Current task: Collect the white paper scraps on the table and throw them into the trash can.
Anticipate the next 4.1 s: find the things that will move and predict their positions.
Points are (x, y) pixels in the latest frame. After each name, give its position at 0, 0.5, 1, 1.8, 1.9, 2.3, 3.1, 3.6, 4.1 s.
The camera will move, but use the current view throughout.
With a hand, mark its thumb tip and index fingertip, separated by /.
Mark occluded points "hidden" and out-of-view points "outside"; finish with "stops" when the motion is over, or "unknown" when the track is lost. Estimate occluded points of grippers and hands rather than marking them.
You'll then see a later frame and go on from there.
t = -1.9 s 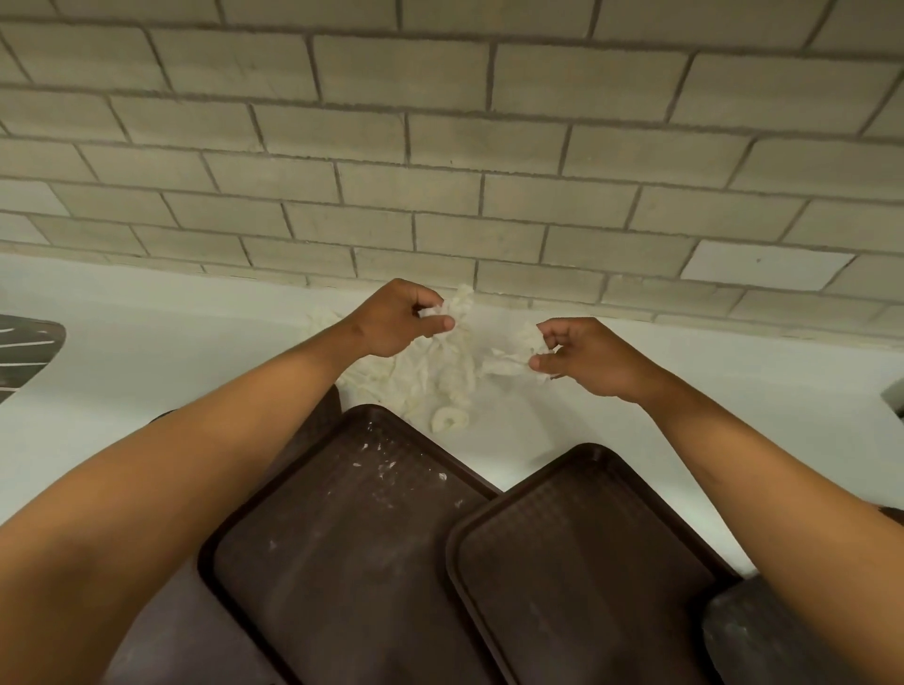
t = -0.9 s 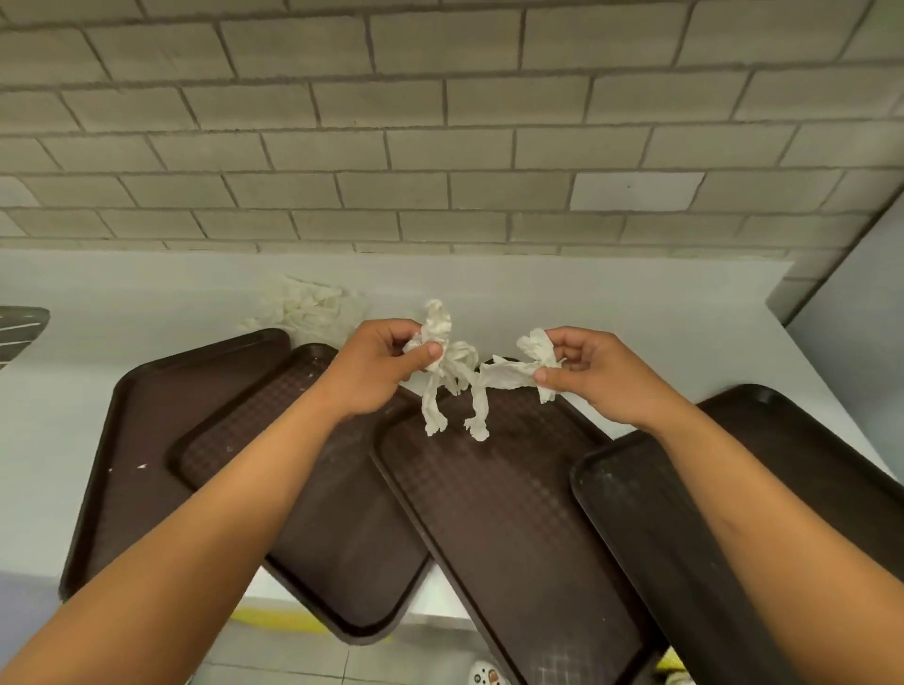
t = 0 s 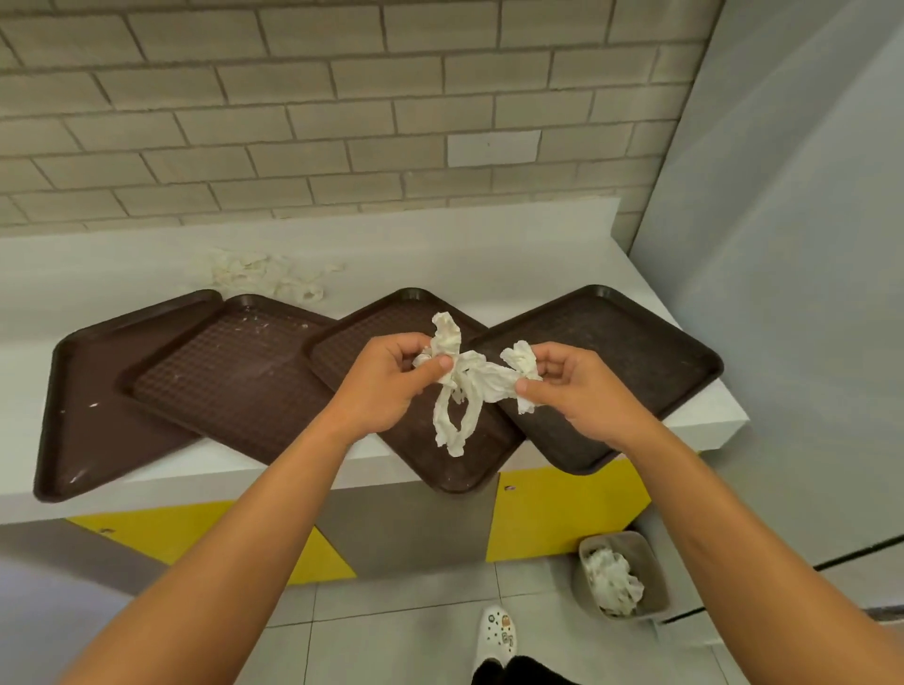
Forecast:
crumpled white paper scraps: (472, 379) (579, 397) (685, 454) (662, 549) (658, 556) (638, 566) (615, 576) stops
left hand: (449, 359)/(454, 364) (592, 381)/(597, 385) (735, 438)/(739, 444) (678, 524)/(682, 521) (670, 530)/(674, 529) (645, 542)/(643, 539) (653, 527)/(657, 519) (623, 530)/(624, 511) (424, 508)/(425, 486)
right hand: (519, 386)/(509, 357) (656, 405)/(645, 375) (791, 451)/(783, 427) (706, 536)/(706, 535) (695, 543)/(694, 540) (674, 554)/(671, 551) (685, 523)/(672, 505) (688, 508)/(664, 479) (491, 475)/(473, 453)

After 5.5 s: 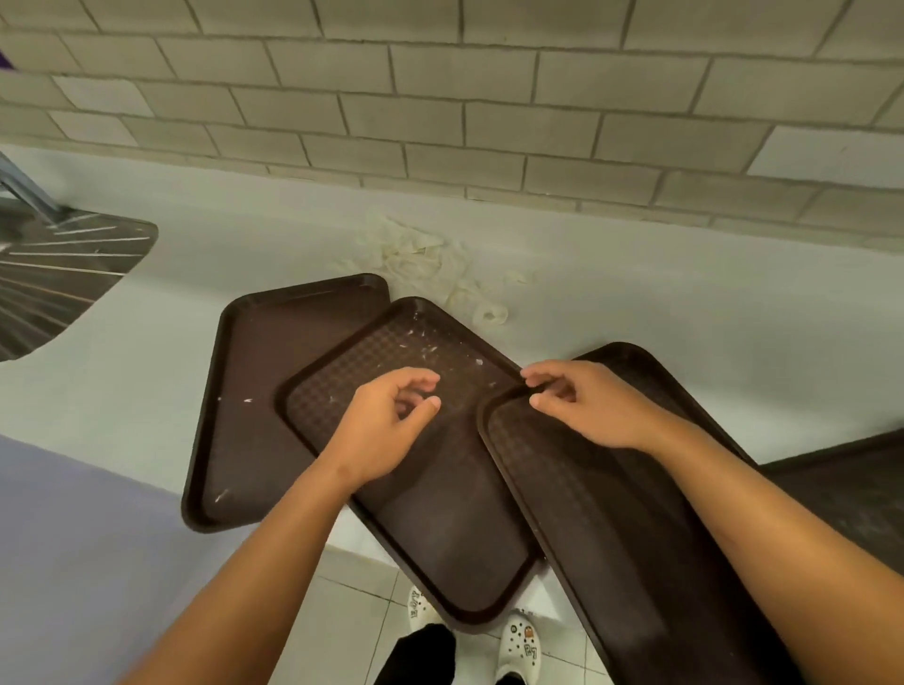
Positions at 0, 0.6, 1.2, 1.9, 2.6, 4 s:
crumpled white paper scraps: (459, 290) (459, 290) (465, 292) (495, 284) (475, 278) (579, 405)
left hand: (436, 402)/(439, 380) (437, 282)/(442, 258) (456, 304)/(452, 272) (468, 289)/(466, 282) (454, 261)/(457, 251) (550, 403)/(555, 388)
right hand: (532, 397)/(519, 372) (489, 317)/(482, 273) (498, 308)/(489, 297) (547, 280)/(549, 276) (531, 315)/(530, 309) (651, 417)/(646, 404)

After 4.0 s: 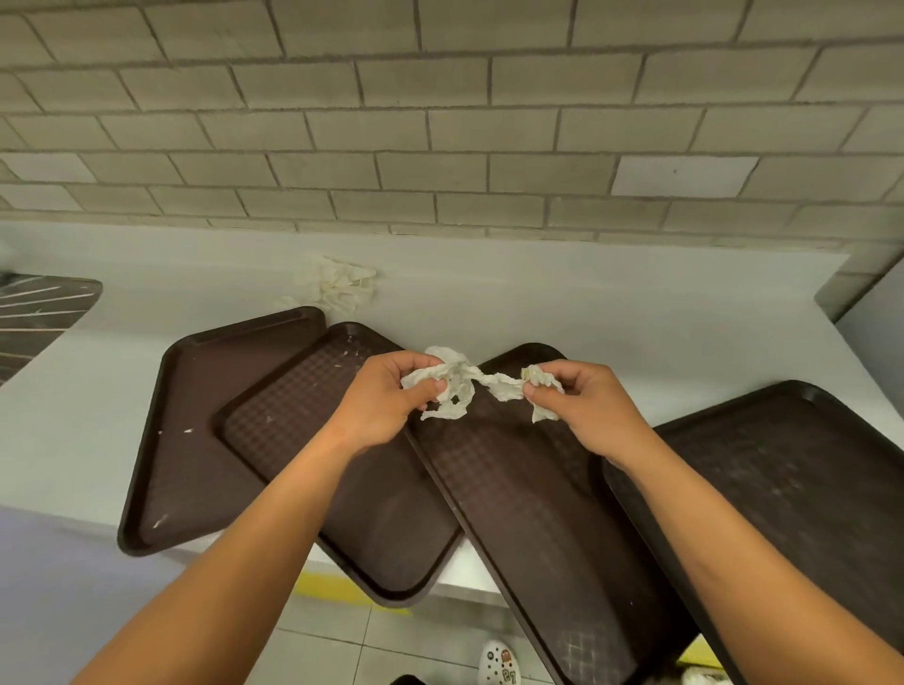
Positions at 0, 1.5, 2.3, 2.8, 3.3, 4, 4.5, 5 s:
crumpled white paper scraps: (469, 383) (768, 565) outside outside outside outside outside outside
left hand: (443, 383)/(447, 371) (847, 651)/(862, 641) outside outside outside outside outside outside
right hand: (524, 384)/(519, 374) outside outside outside outside outside outside outside

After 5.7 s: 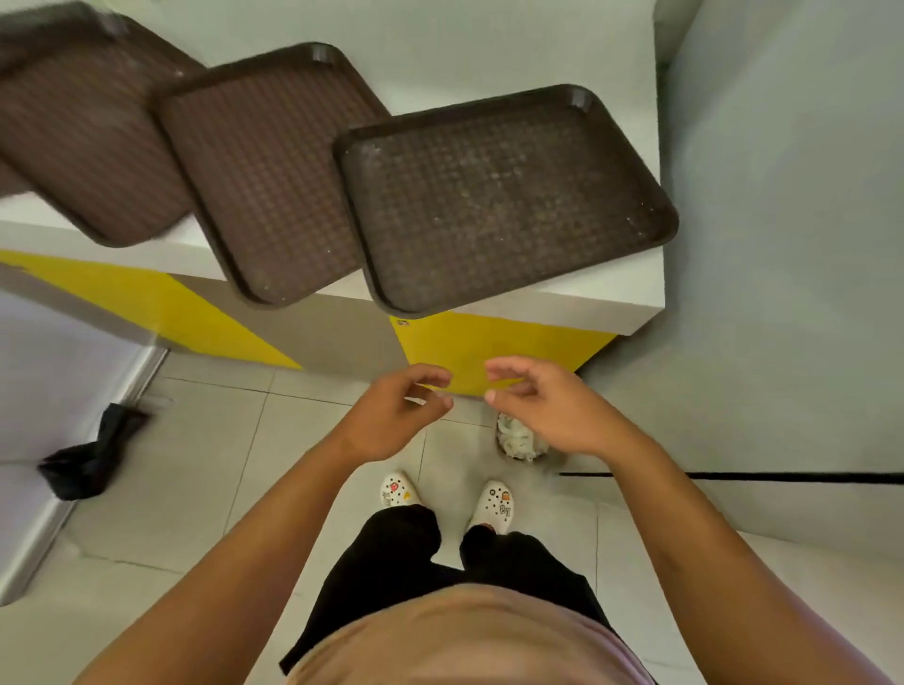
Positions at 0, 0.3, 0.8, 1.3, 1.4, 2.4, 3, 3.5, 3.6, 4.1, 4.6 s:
left hand: (449, 400)/(452, 382) (334, 356)/(338, 331) (62, 266)/(66, 239) outside outside outside outside (103, 3)/outside (99, 3)/outside outside outside
right hand: (485, 393)/(480, 363) (376, 359)/(367, 323) (93, 232)/(86, 193) (50, 152)/(44, 127) (53, 124)/(50, 103) outside outside outside/(150, 1) outside outside outside

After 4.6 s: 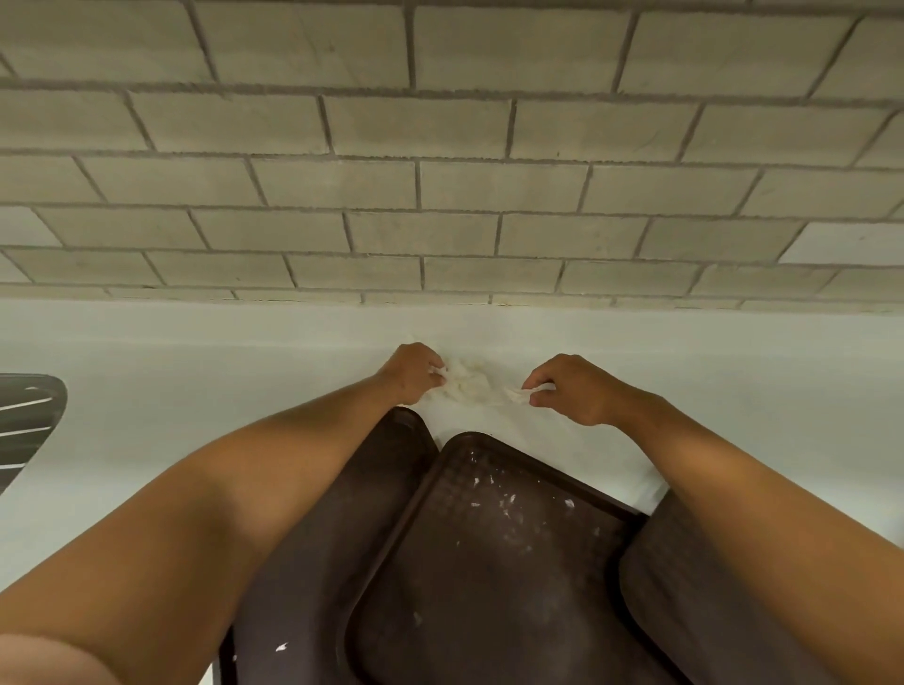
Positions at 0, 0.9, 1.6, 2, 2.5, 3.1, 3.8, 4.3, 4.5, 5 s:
torn white paper scraps: (473, 381) (435, 349) (414, 361) (462, 362) (562, 459) (753, 684) outside outside outside outside
left hand: (443, 379)/(440, 367) (394, 339)/(391, 330) (375, 343)/(367, 336) (423, 347)/(420, 343) (534, 463)/(543, 451) outside outside outside outside outside
right hand: (531, 397)/(524, 395) (505, 343)/(505, 349) (485, 412)/(479, 404) (542, 403)/(535, 393) (678, 523)/(659, 506) outside outside outside outside outside

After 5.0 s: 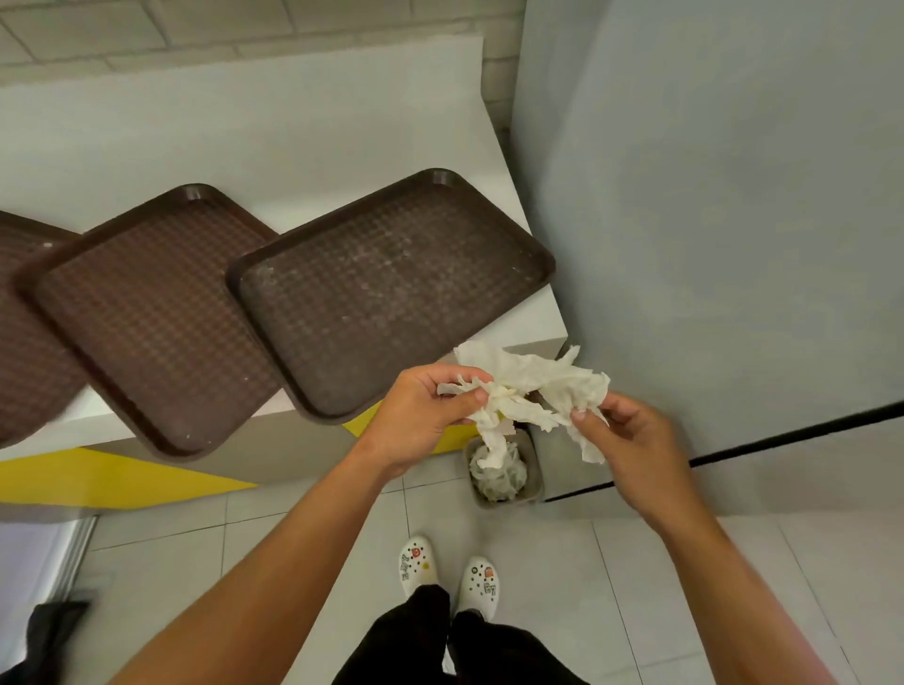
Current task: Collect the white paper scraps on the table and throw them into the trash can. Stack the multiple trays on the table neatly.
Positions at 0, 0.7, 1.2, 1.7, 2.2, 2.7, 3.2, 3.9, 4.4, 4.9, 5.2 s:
torn white paper scraps: (525, 393) (520, 448) (513, 460) (504, 461) (494, 468) stops
dark brown plastic tray: (388, 290) (388, 290) (388, 290) (388, 290) (388, 290) (388, 290) (388, 290) (388, 290) (388, 290) (388, 290) (436, 288)
left hand: (483, 396)/(493, 385) (502, 444)/(508, 436) (497, 461)/(504, 455) (477, 453)/(480, 443) (468, 464)/(472, 457) (442, 462)/(449, 452) (374, 436)/(380, 423) (235, 318)/(242, 302) (170, 304)/(175, 289) (210, 288)/(202, 253) (252, 282)/(252, 262)
right hand: (575, 413)/(569, 397) (547, 455)/(542, 446) (536, 478)/(532, 477) (518, 462)/(518, 456) (502, 473)/(501, 461) (500, 479)/(492, 461) (445, 444)/(432, 417) (349, 326)/(339, 302) (293, 310)/(281, 288) (231, 343)/(253, 298) (299, 355)/(291, 326)

